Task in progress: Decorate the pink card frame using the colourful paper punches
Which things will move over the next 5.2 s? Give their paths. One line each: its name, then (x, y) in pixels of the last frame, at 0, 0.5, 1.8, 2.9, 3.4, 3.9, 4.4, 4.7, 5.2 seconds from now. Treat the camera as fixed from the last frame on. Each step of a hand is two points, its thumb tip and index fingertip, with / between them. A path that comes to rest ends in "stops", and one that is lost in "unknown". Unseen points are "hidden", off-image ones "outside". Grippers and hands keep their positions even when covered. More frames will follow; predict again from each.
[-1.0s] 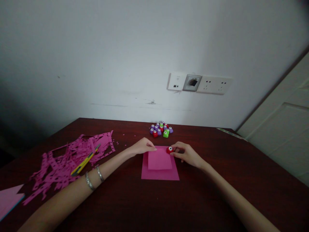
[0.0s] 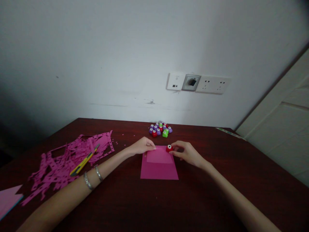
red paper punch: (169, 149) (170, 149) (174, 148) (183, 149) stops
small pink card: (158, 155) (158, 155) (157, 157) (159, 162) stops
left hand: (156, 149)/(156, 151) (157, 149)/(156, 152) (156, 148)/(156, 150) (156, 155)/(154, 153) (147, 138)/(147, 137) (151, 132)/(150, 131) (151, 132)/(150, 133) (150, 132)/(149, 133) (151, 134)/(152, 131)
right hand: (171, 152)/(170, 149) (172, 152)/(170, 149) (177, 151)/(174, 148) (186, 153)/(183, 146) (190, 143)/(189, 144) stops

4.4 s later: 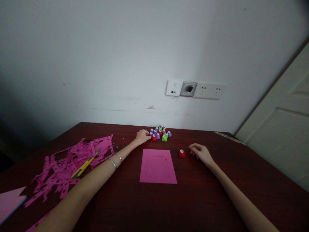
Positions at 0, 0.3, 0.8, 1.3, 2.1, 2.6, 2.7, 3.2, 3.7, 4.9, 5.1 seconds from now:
purple paper punch: (151, 135) (150, 135) (152, 134) (162, 149) (167, 156) (175, 156) (175, 156) (175, 157) (175, 152) (173, 154) (173, 154)
small pink card: (158, 166) (158, 166) (158, 166) (158, 166) (158, 166) (158, 166) (158, 166) (158, 165) (159, 156) (160, 159) (160, 159)
left hand: (151, 137)/(150, 137) (150, 136)/(149, 137) (150, 138)/(151, 135) (160, 153)/(161, 150) (165, 160)/(167, 155) (152, 162)/(150, 157) (152, 162)/(150, 157) (151, 160)/(151, 158) (152, 149)/(154, 149) (153, 151)/(155, 152) (153, 151)/(155, 152)
right hand: (191, 148)/(189, 149) (191, 148)/(189, 149) (191, 148)/(189, 149) (177, 149)/(175, 147) (170, 161)/(169, 157) (178, 160)/(178, 156) (178, 160)/(178, 157) (178, 161)/(178, 158) (175, 156)/(177, 154) (173, 158)/(175, 156) (173, 158)/(175, 156)

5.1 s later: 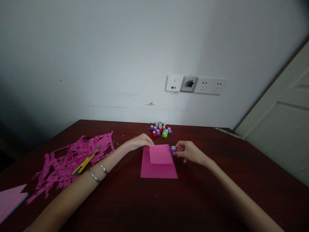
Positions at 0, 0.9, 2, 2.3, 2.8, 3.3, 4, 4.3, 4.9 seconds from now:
purple paper punch: (173, 150) (171, 153) (168, 158) stops
small pink card: (160, 155) (160, 156) (159, 162) stops
left hand: (153, 147)/(156, 148) (153, 148)/(155, 149) (157, 155)/(155, 153) (157, 154)/(155, 156) (161, 147)/(157, 154) (174, 153)/(165, 162) (175, 157)/(164, 163) (175, 158)/(164, 163) (161, 161)/(158, 157)
right hand: (173, 153)/(175, 152) (173, 157)/(172, 154) (170, 162)/(169, 159) (170, 162)/(169, 157) (168, 151)/(173, 157) (167, 155)/(175, 162) (168, 159)/(172, 163) (166, 161)/(173, 164) (167, 153)/(173, 157)

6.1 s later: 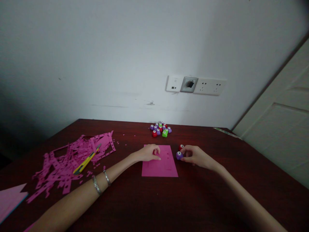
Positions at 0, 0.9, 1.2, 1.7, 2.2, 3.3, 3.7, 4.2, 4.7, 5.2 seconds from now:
red paper punch: (154, 134) (154, 134) (154, 134) (154, 133) (154, 133) (167, 147) (169, 149) (169, 149) (173, 149) (177, 153)
left hand: (161, 160)/(159, 155) (161, 160)/(159, 155) (161, 158)/(160, 155) (155, 137)/(152, 135) (157, 136)/(154, 136) (169, 152)/(168, 147) (171, 154)/(170, 151) (171, 154)/(168, 150) (171, 155)/(169, 150) (157, 155)/(155, 148)
right hand: (181, 158)/(181, 155) (193, 146)/(202, 153) (194, 147)/(202, 153) (194, 146)/(201, 152) (194, 146)/(201, 153) (176, 146)/(177, 149) (170, 151)/(170, 152) (170, 152)/(169, 152) (174, 152)/(174, 152) (178, 157)/(178, 157)

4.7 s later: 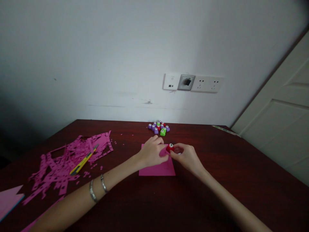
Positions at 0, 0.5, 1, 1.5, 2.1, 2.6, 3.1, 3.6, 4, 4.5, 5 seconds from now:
red paper punch: (170, 148) (174, 153) (171, 155) (173, 154) (173, 153) (173, 153) (173, 153) (171, 155) (169, 158) (169, 161) (169, 161)
small pink card: (159, 164) (157, 159) (157, 159) (157, 158) (159, 156) (159, 156) (159, 156) (159, 156) (159, 158) (158, 160) (158, 161)
left hand: (167, 154)/(166, 149) (154, 155)/(152, 148) (153, 155)/(151, 150) (153, 155)/(152, 151) (154, 148)/(154, 148) (154, 148)/(154, 148) (155, 148)/(155, 149) (154, 148)/(154, 149) (155, 150)/(155, 151) (156, 153)/(156, 152) (162, 167)/(161, 155)
right hand: (171, 151)/(171, 151) (175, 156)/(175, 156) (173, 160)/(173, 158) (174, 157)/(174, 157) (174, 157)/(175, 158) (174, 157)/(175, 158) (174, 157)/(174, 158) (173, 159)/(172, 158) (173, 161)/(169, 160) (171, 163)/(168, 162) (171, 164)/(168, 161)

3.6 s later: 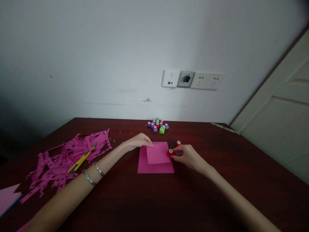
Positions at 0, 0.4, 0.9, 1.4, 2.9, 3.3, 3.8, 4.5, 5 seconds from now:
red paper punch: (170, 153) (168, 155) (168, 158) stops
left hand: (153, 146)/(153, 147) (154, 148)/(154, 148) (155, 150)/(155, 149) (161, 165)/(160, 152) (157, 150)/(155, 150) (159, 162)/(158, 150) (160, 163)/(156, 151) (172, 149)/(162, 159) (170, 156)/(162, 163)
right hand: (172, 156)/(171, 155) (172, 159)/(168, 157) (170, 161)/(167, 160) (170, 162)/(167, 158) (168, 151)/(173, 158) (166, 152)/(170, 158) (164, 154)/(170, 158) (165, 155)/(174, 165) (167, 157)/(173, 164)

